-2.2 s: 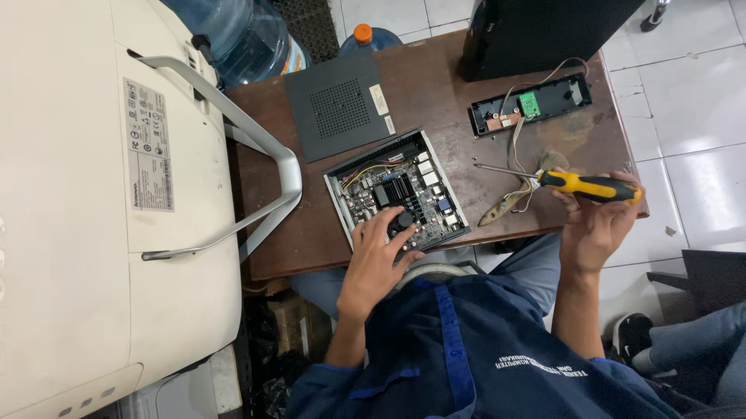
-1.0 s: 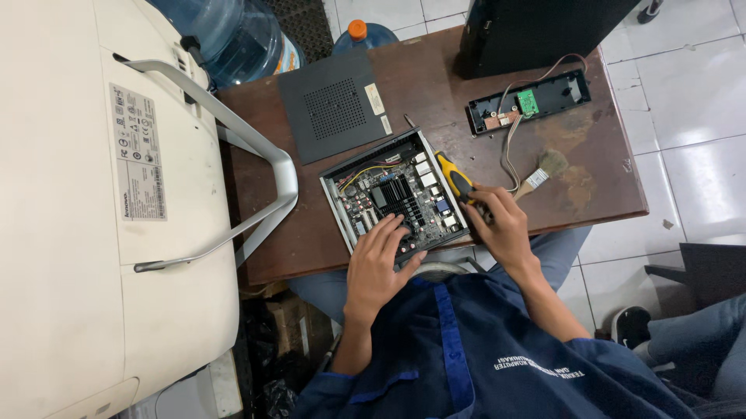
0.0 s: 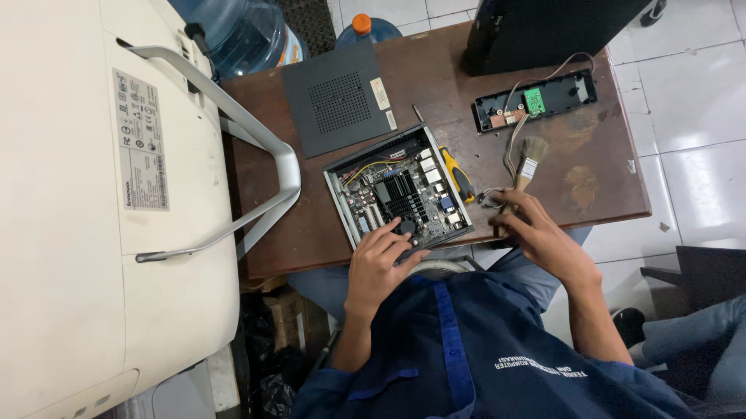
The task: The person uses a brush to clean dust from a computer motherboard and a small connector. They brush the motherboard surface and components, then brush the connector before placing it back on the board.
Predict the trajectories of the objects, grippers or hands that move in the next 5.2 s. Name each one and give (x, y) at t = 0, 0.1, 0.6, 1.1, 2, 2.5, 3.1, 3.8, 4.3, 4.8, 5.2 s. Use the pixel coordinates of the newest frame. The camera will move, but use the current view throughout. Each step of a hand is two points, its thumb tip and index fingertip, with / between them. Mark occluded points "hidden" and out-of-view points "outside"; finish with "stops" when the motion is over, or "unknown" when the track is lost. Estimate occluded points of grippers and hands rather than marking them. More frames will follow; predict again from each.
wooden-handled paintbrush: (525, 177) (527, 180) (542, 205) (412, 196) (420, 232) (416, 224) (431, 214) (437, 219) (429, 217) (442, 201) (452, 210)
left hand: (428, 251)/(412, 250) (428, 251)/(412, 251) (424, 256)/(404, 249) (424, 249)/(406, 252) (422, 250)/(405, 255) (420, 247)/(408, 236) (425, 247)/(410, 242) (415, 237)/(402, 238) (414, 238)/(399, 251) (412, 236)/(403, 236) (414, 236)/(404, 236)
right hand: (514, 231)/(496, 224) (519, 226)/(503, 221) (624, 251)/(634, 231) (426, 213)/(411, 214) (436, 261)/(427, 255) (444, 254)/(431, 244) (464, 251)/(445, 236) (475, 236)/(458, 224) (466, 236)/(451, 224) (465, 225)/(453, 213) (490, 228)/(475, 220)

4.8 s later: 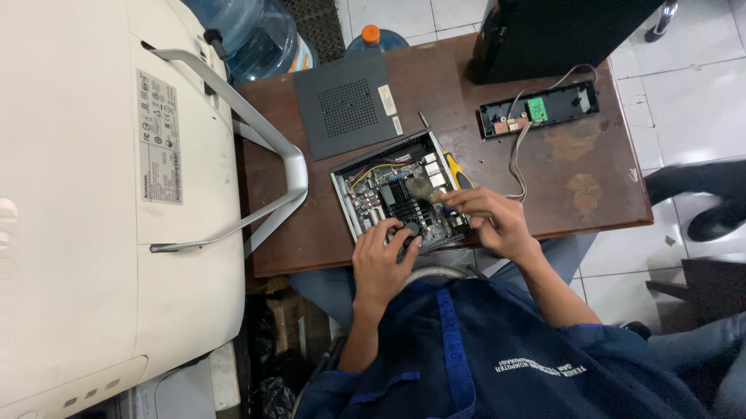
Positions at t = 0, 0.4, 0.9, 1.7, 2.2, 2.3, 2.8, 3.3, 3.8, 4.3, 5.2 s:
wooden-handled paintbrush: (448, 200) (457, 209) (460, 220) (452, 192) (461, 219) (446, 209) (447, 214) (448, 210) (445, 211) (449, 212) (452, 213)
left hand: (418, 237)/(409, 237) (420, 237)/(409, 237) (420, 237)/(409, 236) (419, 238)/(410, 238) (419, 236)/(409, 238) (417, 236)/(409, 238) (409, 229)/(397, 207) (401, 224)/(390, 211) (396, 226)/(390, 223) (396, 225)/(392, 228) (400, 226)/(395, 227)
right hand: (470, 225)/(458, 214) (495, 228)/(480, 221) (496, 237)/(484, 235) (495, 211)/(480, 206) (506, 232)/(488, 226) (500, 224)/(483, 220) (484, 230)/(468, 226) (486, 230)/(471, 224) (482, 226)/(466, 220) (481, 228)/(466, 221) (483, 231)/(471, 224)

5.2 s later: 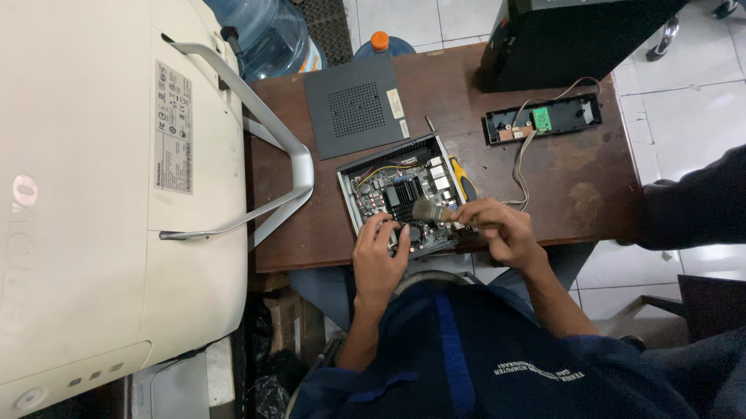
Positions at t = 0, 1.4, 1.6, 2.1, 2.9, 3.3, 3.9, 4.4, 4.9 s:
wooden-handled paintbrush: (457, 215) (461, 209) (459, 197) (463, 216) (441, 205) (450, 214) (484, 218) (486, 223) (488, 226)
left hand: (404, 227)/(399, 228) (406, 227)/(401, 228) (407, 227)/(401, 228) (409, 229)/(402, 230) (410, 227)/(404, 232) (415, 234)/(405, 227) (410, 248)/(424, 225) (402, 251)/(426, 231) (419, 236)/(426, 210)
right hand: (487, 234)/(475, 227) (492, 230)/(477, 223) (495, 225)/(484, 221) (493, 233)/(480, 228) (478, 227)/(463, 221) (479, 234)/(465, 228) (534, 239)/(518, 231) (536, 245)/(519, 236) (540, 250)/(524, 241)

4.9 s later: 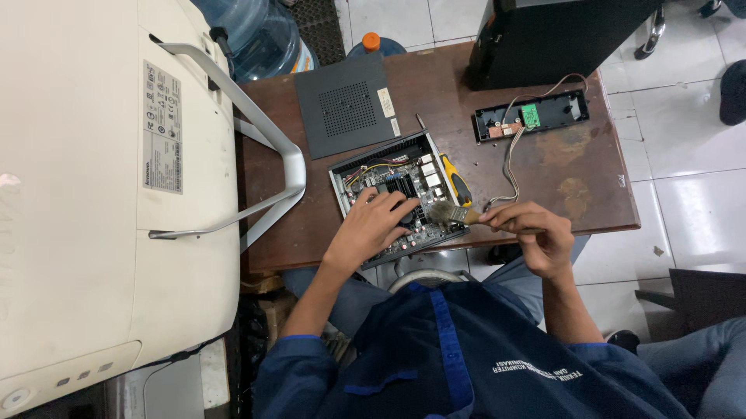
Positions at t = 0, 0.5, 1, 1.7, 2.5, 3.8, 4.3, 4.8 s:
wooden-handled paintbrush: (474, 218) (439, 238) (453, 229) (455, 224) (457, 218) (447, 215) (441, 211) (437, 220)
left hand: (408, 231)/(415, 205) (405, 221)/(411, 202) (394, 203)/(410, 201) (386, 195)/(402, 188) (362, 189)/(388, 177) (403, 208)/(405, 188) (403, 215)/(399, 204) (375, 199)/(390, 181)
right hand: (525, 239)/(510, 231) (473, 259)/(457, 254) (488, 247)/(475, 239) (492, 235)/(479, 230) (492, 236)/(479, 231) (478, 233)/(465, 228) (474, 233)/(461, 230) (470, 245)/(457, 243)

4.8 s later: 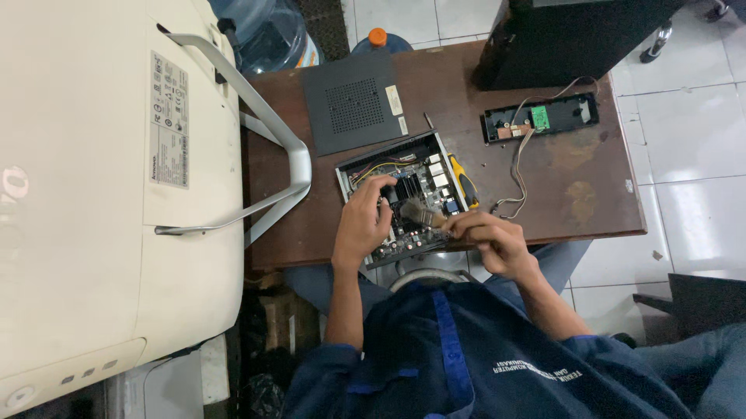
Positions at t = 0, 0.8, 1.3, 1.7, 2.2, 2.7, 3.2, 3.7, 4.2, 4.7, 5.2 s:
wooden-handled paintbrush: (445, 222) (447, 230) (466, 221) (456, 231) (460, 237) (380, 216) (387, 215) (428, 190) (445, 225) (449, 232) (439, 225)
left hand: (382, 199)/(397, 182) (371, 198)/(397, 185) (370, 196)/(397, 185) (374, 195)/(396, 183) (339, 190)/(354, 176) (338, 200)/(343, 187) stops
right hand: (480, 248)/(465, 246) (489, 245)/(477, 245) (511, 230)/(501, 232) (478, 243)/(469, 245) (495, 249)/(482, 249) (396, 231)/(388, 236) (394, 231)/(390, 232) (436, 213)/(432, 215) (449, 235)/(445, 236) (461, 242)/(454, 247) (443, 242)/(436, 241)

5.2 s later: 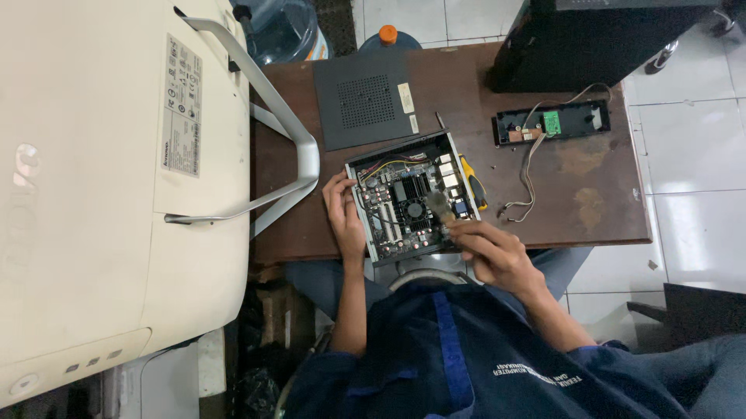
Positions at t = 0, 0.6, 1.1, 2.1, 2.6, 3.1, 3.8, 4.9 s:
wooden-handled paintbrush: (453, 226) (410, 210) (410, 236) (439, 248) (507, 207) (505, 175) (474, 192) (478, 174)
small black connector with colored wires: (417, 156) (417, 156) (417, 156) (417, 156) (432, 150) (433, 158) (430, 158) (418, 142)
left hand: (350, 199)/(356, 186) (351, 202)/(357, 186) (351, 205)/(357, 185) (407, 181)/(411, 166) (416, 157)/(447, 145) (429, 159)/(446, 148) (429, 160)/(444, 144) (421, 146)/(426, 130)
right hand: (456, 244)/(449, 242) (409, 236)/(405, 232) (424, 269)/(416, 264) (467, 285)/(452, 271) (550, 243)/(540, 228) (545, 189)/(532, 178) (512, 214)/(505, 202) (514, 216)/(514, 196)

